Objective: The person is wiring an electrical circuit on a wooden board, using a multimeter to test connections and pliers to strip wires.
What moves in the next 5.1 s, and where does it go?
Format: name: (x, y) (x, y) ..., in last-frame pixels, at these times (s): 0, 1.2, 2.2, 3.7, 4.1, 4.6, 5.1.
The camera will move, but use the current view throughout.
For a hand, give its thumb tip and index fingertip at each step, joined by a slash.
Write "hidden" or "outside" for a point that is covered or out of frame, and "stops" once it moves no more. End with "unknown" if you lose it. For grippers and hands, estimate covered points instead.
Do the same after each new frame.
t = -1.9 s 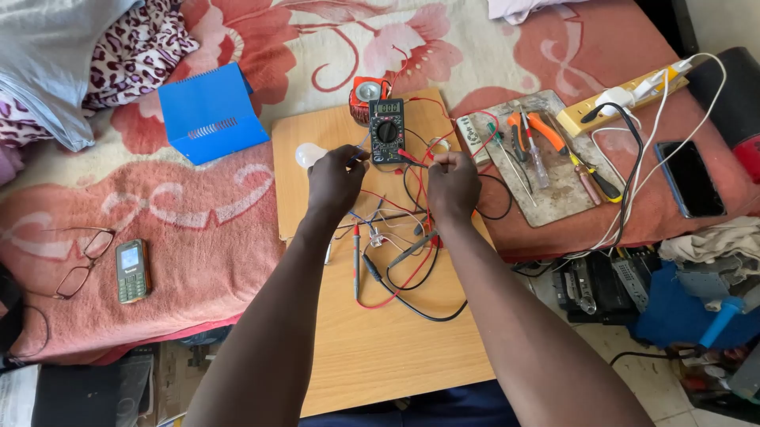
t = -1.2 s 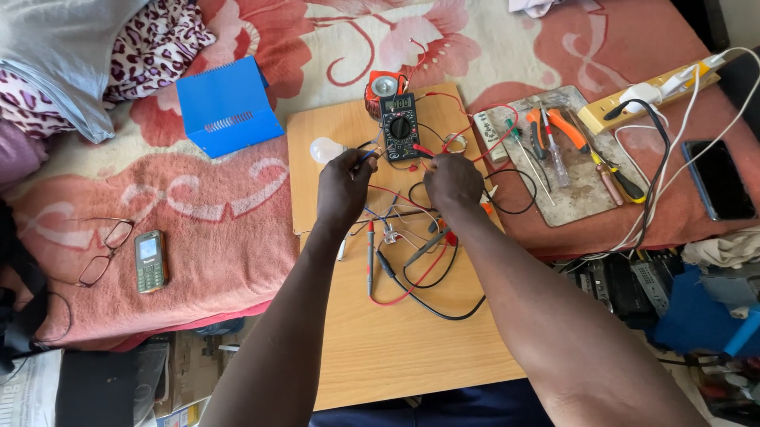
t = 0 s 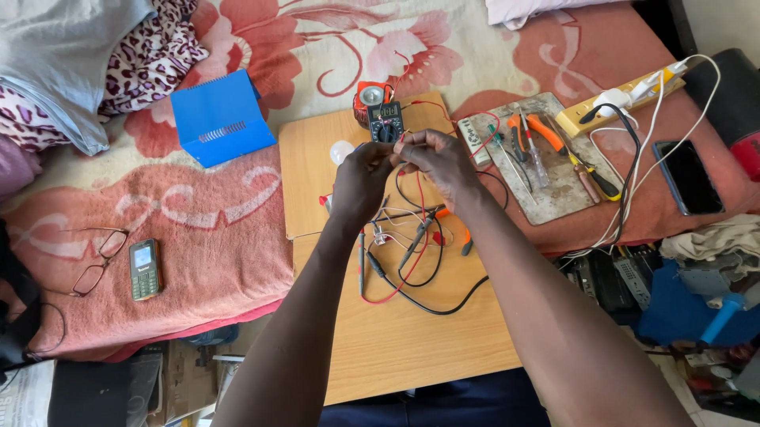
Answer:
gray test probe with red lead: (362, 263) (362, 263) (362, 263) (362, 263) (362, 263) (346, 279) (347, 298)
left hand: (401, 151)/(399, 147) (400, 180)/(402, 184) (402, 164)/(393, 162) (332, 231)/(333, 228) (336, 229)/(336, 227) (327, 230)/(330, 228) (312, 201)/(310, 196)
right hand: (394, 146)/(396, 144) (399, 198)/(399, 200) (415, 193)/(418, 186) (426, 224)/(427, 218) (392, 251)/(390, 247) (353, 294)/(382, 312) (361, 286)/(384, 309)

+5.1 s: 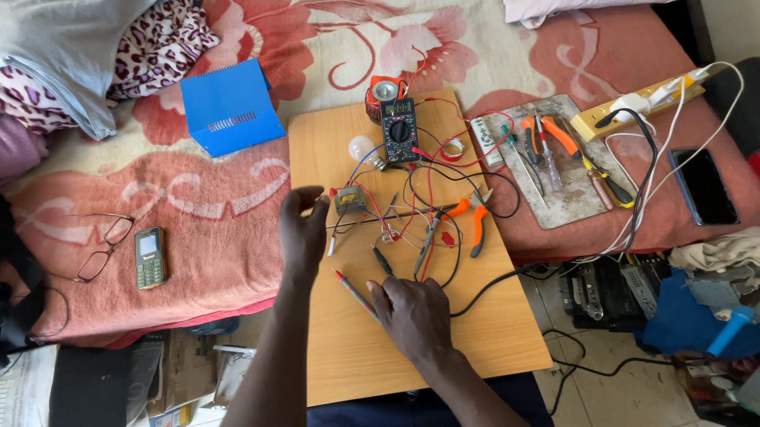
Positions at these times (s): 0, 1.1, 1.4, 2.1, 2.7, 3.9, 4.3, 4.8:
small transformer with attached circuit: (349, 199) (346, 210) (346, 214) (348, 220) (355, 222) (345, 197) stops
gray test probe with red lead: (357, 295) (379, 284) (393, 283) (398, 280) stops
black test probe: (382, 261) (382, 261) (397, 263) (405, 263) stops
left hand: (324, 196)/(322, 191) (346, 205)/(335, 203) (353, 213)/(336, 206) (366, 225)/(332, 209) (370, 238)/(343, 206) (347, 214)/(324, 186) (348, 210)/(326, 181) (336, 226)/(325, 220)
right hand: (371, 284)/(393, 308) (397, 275)/(411, 301) (410, 271)/(423, 293) (427, 237)/(421, 231) (430, 247)/(430, 246) (433, 242)/(428, 236) (432, 251)/(427, 241) (406, 272)/(411, 261)

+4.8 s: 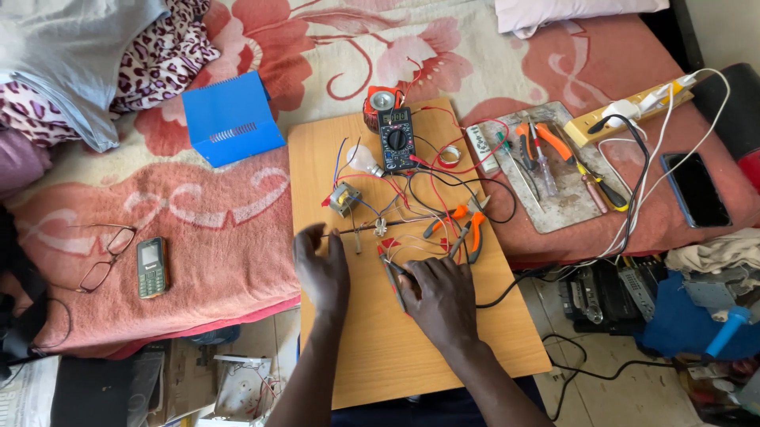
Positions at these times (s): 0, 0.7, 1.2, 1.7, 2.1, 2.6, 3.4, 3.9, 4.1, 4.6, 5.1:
black test probe: (401, 272) (406, 268) (403, 270) (413, 259) (410, 259) (411, 270) stops
thin beige wire: (413, 248) (413, 248) (413, 248) (413, 248) (413, 248) (406, 240) (341, 244) (338, 269) (343, 278) (331, 258) (374, 297)
left hand: (332, 232)/(321, 227) (385, 258)/(384, 260) (392, 258)/(388, 262) (355, 254)/(339, 249) (348, 240)/(339, 233) (339, 238)/(333, 230) (337, 236)/(334, 234) (340, 233)/(337, 235) (339, 239)/(330, 244) (344, 250)/(343, 256) (327, 249)/(330, 245)
right hand: (401, 277)/(406, 266) (411, 273)/(413, 269) (410, 274)/(410, 269) (419, 265)/(422, 260) (418, 267)/(420, 260) (442, 254)/(440, 243) (360, 245)/(368, 245) (350, 288)/(353, 276) (353, 295)/(354, 297) (350, 316)/(343, 300) (334, 342)/(324, 326)

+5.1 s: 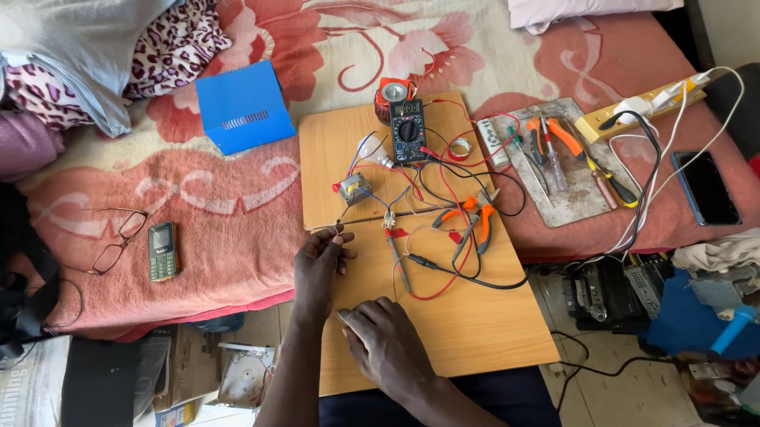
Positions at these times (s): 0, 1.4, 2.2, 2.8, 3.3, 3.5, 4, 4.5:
thin beige wire: (393, 279) (392, 277) (392, 276) (393, 277) (356, 314) (372, 321) stops
right hand: (346, 328)/(337, 313) (346, 329)/(343, 324) (352, 325)/(346, 319) (352, 325)/(346, 317) (365, 279)/(360, 266) (387, 233)/(388, 218) (374, 225)/(380, 206) (367, 235)/(367, 221)

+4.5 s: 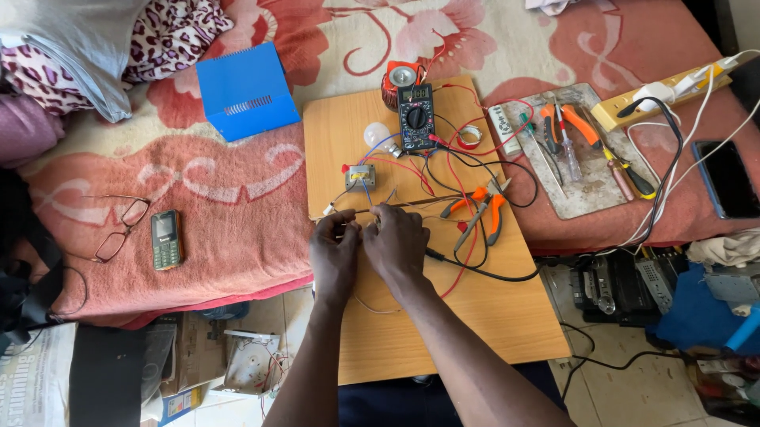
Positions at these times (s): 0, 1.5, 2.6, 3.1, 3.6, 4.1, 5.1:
thin beige wire: (379, 311) (392, 314) (404, 317) (413, 313) (422, 308) stops
left hand: (352, 223)/(353, 214) (371, 227)/(367, 218) (384, 226)/(382, 221) (388, 233)/(387, 220) (399, 226)/(405, 221) (394, 226)/(401, 225) (389, 223)/(393, 221)
right hand: (374, 225)/(374, 210) (401, 214)/(403, 199) (393, 224)/(394, 222) (401, 226)/(400, 224) (410, 225)/(408, 223) (407, 226)/(407, 226) (402, 227)/(401, 222)

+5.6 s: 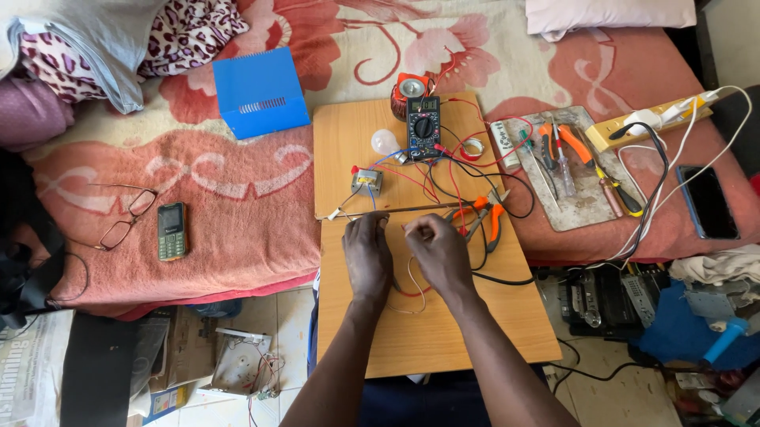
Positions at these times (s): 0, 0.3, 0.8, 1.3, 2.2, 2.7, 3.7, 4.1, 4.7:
thin beige wire: (422, 307) (419, 308) (400, 317) (394, 317) (390, 320) (390, 321) (389, 313) (398, 287) (392, 275)
left hand: (383, 221)/(387, 218) (348, 228)/(340, 203) (353, 215)/(350, 205) (341, 214)/(340, 226) (362, 212)/(364, 221) (366, 211)/(367, 221) (348, 208)/(356, 216) (346, 207)/(356, 215) (358, 209)/(365, 218)
right hand: (409, 232)/(406, 229) (424, 223)/(424, 207) (375, 216)/(373, 212) (363, 210)/(362, 212) (374, 221)/(376, 225) (376, 222)/(377, 216) (402, 218)/(401, 220) (463, 209)/(460, 206) (415, 259)/(413, 240)

